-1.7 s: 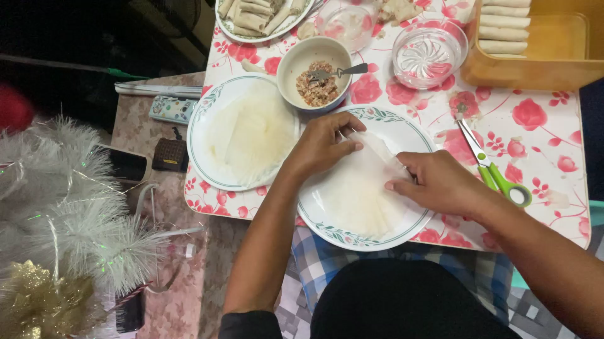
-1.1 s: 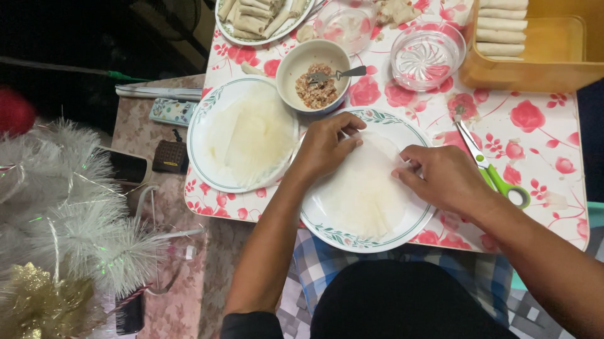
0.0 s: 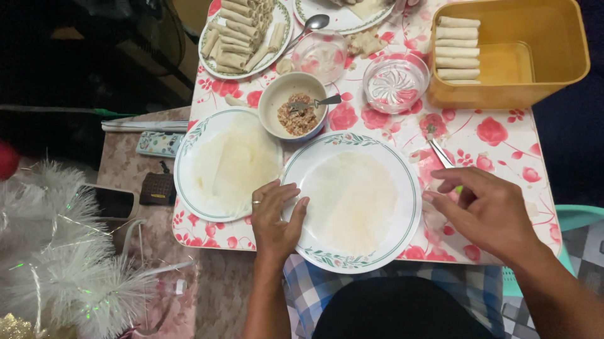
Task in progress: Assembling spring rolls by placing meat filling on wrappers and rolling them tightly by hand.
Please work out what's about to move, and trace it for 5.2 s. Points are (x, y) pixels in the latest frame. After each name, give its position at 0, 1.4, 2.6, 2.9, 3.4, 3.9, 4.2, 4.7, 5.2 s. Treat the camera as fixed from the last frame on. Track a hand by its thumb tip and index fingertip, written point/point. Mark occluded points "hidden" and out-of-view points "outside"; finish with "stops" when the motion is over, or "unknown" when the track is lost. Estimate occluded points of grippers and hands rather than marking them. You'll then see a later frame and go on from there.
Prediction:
metal fork: (315, 104) (309, 102) (299, 121) (302, 123) (298, 126) (308, 114) (342, 146) (364, 200) (376, 199)
small portion of meat filling: hidden hidden hidden hidden hidden hidden (317, 161) (331, 187) (346, 211)
left hand: (305, 198)/(299, 193) (283, 161)/(272, 149) (280, 146)/(266, 127) (280, 146)/(265, 128) (281, 146)/(266, 128) (279, 152)/(260, 130) (285, 168)/(268, 142) (338, 214)/(347, 204) (342, 225)/(346, 207)
right hand: (430, 198)/(433, 177) (334, 98)/(334, 99) (318, 114)/(317, 116) (314, 118)/(316, 123) (308, 116)/(309, 122) (332, 110)/(327, 115) (358, 140)/(356, 153) (374, 194)/(374, 201) (397, 194)/(391, 201)

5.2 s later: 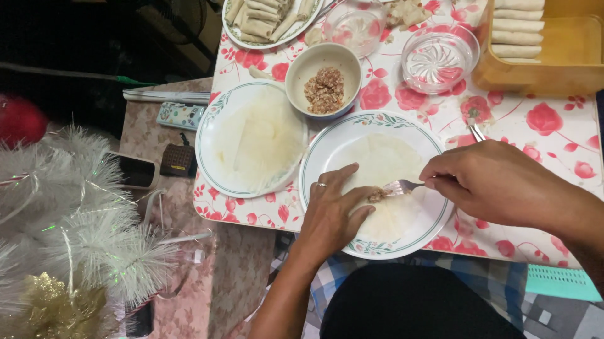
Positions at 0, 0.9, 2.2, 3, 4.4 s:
metal fork: (411, 186) (411, 195) (328, 96) (339, 104) (339, 104)
left hand: (370, 210)/(376, 191) (388, 203)/(386, 197) (379, 206)/(376, 194) (374, 209)/(365, 187) (354, 207)/(364, 194)
right hand: (436, 182)/(428, 189) (430, 194)/(424, 195) (332, 107)/(329, 104) (380, 208)/(375, 192) (392, 205)/(385, 206)

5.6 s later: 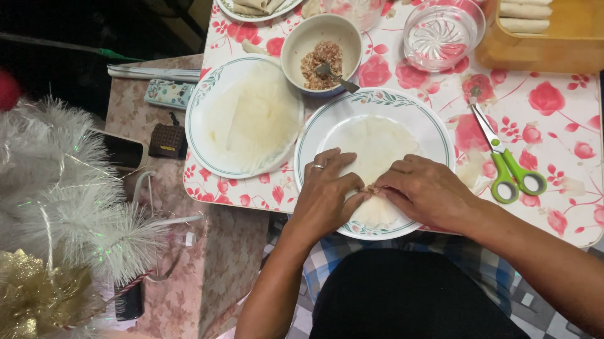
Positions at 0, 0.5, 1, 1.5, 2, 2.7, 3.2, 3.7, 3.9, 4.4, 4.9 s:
left hand: (366, 197)/(361, 190) (370, 200)/(369, 192) (371, 199)/(368, 193) (379, 198)/(377, 192) (380, 200)/(379, 190) (382, 198)/(379, 190) (376, 196)/(377, 191) (377, 201)/(377, 191) (365, 201)/(364, 182) (364, 201)/(364, 196) (366, 199)/(365, 192)
right hand: (383, 192)/(381, 188) (389, 196)/(386, 190) (386, 202)/(384, 190) (393, 199)/(391, 193) (394, 197)/(394, 191) (390, 195)/(394, 191) (388, 194)/(389, 195) (388, 196)/(389, 193) (395, 194)/(392, 185) (381, 200)/(380, 196) (376, 196)/(375, 194)

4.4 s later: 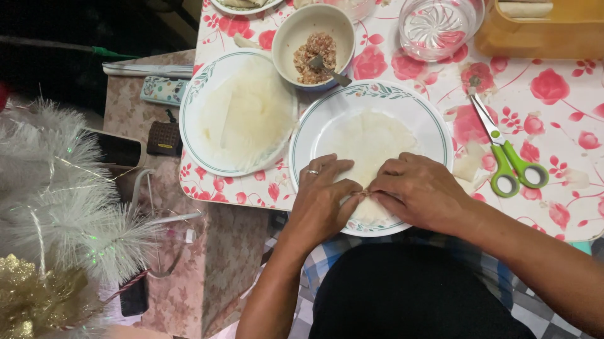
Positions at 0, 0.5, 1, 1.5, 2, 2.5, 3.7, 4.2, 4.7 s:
left hand: (359, 198)/(359, 192) (361, 196)/(360, 188) (357, 194)/(356, 190) (359, 201)/(360, 187) (360, 201)/(358, 191) (368, 194)/(368, 189) (367, 200)/(367, 188) (370, 197)/(372, 186) (342, 191)/(354, 181)
right hand: (376, 196)/(375, 192) (371, 192)/(370, 190) (370, 192)/(370, 191) (370, 195)/(371, 192) (378, 198)/(374, 186) (384, 196)/(383, 187) (388, 196)/(384, 184) stops

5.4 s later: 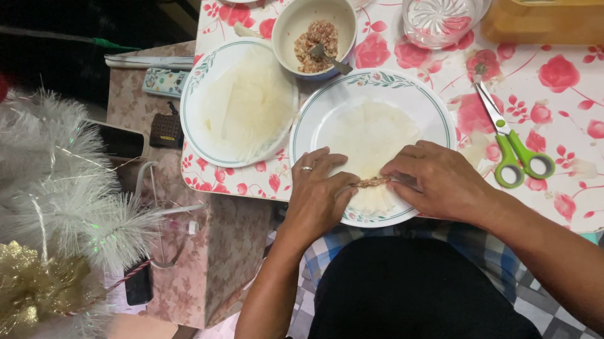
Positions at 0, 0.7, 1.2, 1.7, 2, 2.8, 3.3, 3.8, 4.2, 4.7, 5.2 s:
small portion of meat filling: (371, 182) (369, 182) (368, 182) (368, 182) (365, 182) (369, 182) (371, 181) (369, 181) (368, 181) (356, 183) (356, 183)
left hand: (354, 190)/(357, 182) (347, 179)/(349, 175) (358, 192)/(359, 175) (356, 193)/(356, 182) (361, 189)/(358, 182) (362, 187)/(361, 183) (361, 186)/(363, 181) (358, 190)/(356, 179) (354, 192)/(354, 177) (348, 187)/(349, 184) (349, 188)/(350, 185)
right hand: (390, 185)/(386, 173) (406, 169)/(391, 158) (379, 186)/(376, 177) (380, 187)/(376, 177) (372, 187)/(374, 177) (380, 185)/(376, 180) (381, 187)/(378, 179) (393, 184)/(386, 176) (385, 184)/(380, 176) (364, 186)/(360, 181) (365, 186)/(365, 186)

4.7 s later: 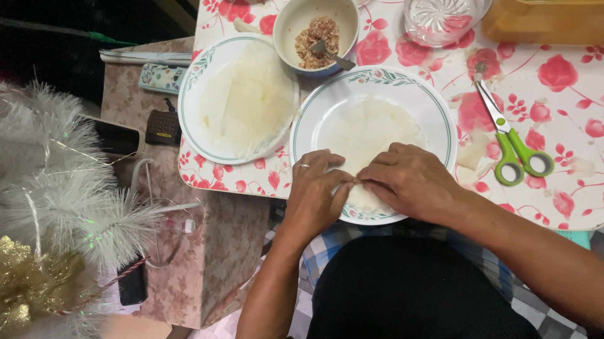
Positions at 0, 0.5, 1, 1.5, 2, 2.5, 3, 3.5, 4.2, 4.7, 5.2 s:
small portion of meat filling: (358, 180) (357, 180) (360, 180) (359, 181) (372, 179) stops
left hand: (350, 184)/(351, 181) (351, 185)/(352, 182) (352, 185)/(352, 181) (361, 186)/(358, 185) (364, 194)/(357, 178) (364, 203)/(346, 178) (357, 202)/(344, 176) (350, 205)/(339, 195) (346, 202)/(340, 198) (347, 203)/(340, 198) (362, 207)/(354, 198)
right hand: (366, 183)/(362, 178) (367, 183)/(367, 183) (366, 182)/(364, 176) (364, 180)/(368, 180) (410, 179)/(409, 159) (439, 159)/(442, 146) (419, 175)/(412, 165) (391, 201)/(390, 196) (409, 202)/(402, 193) (388, 203)/(392, 203) (385, 192)/(387, 191)

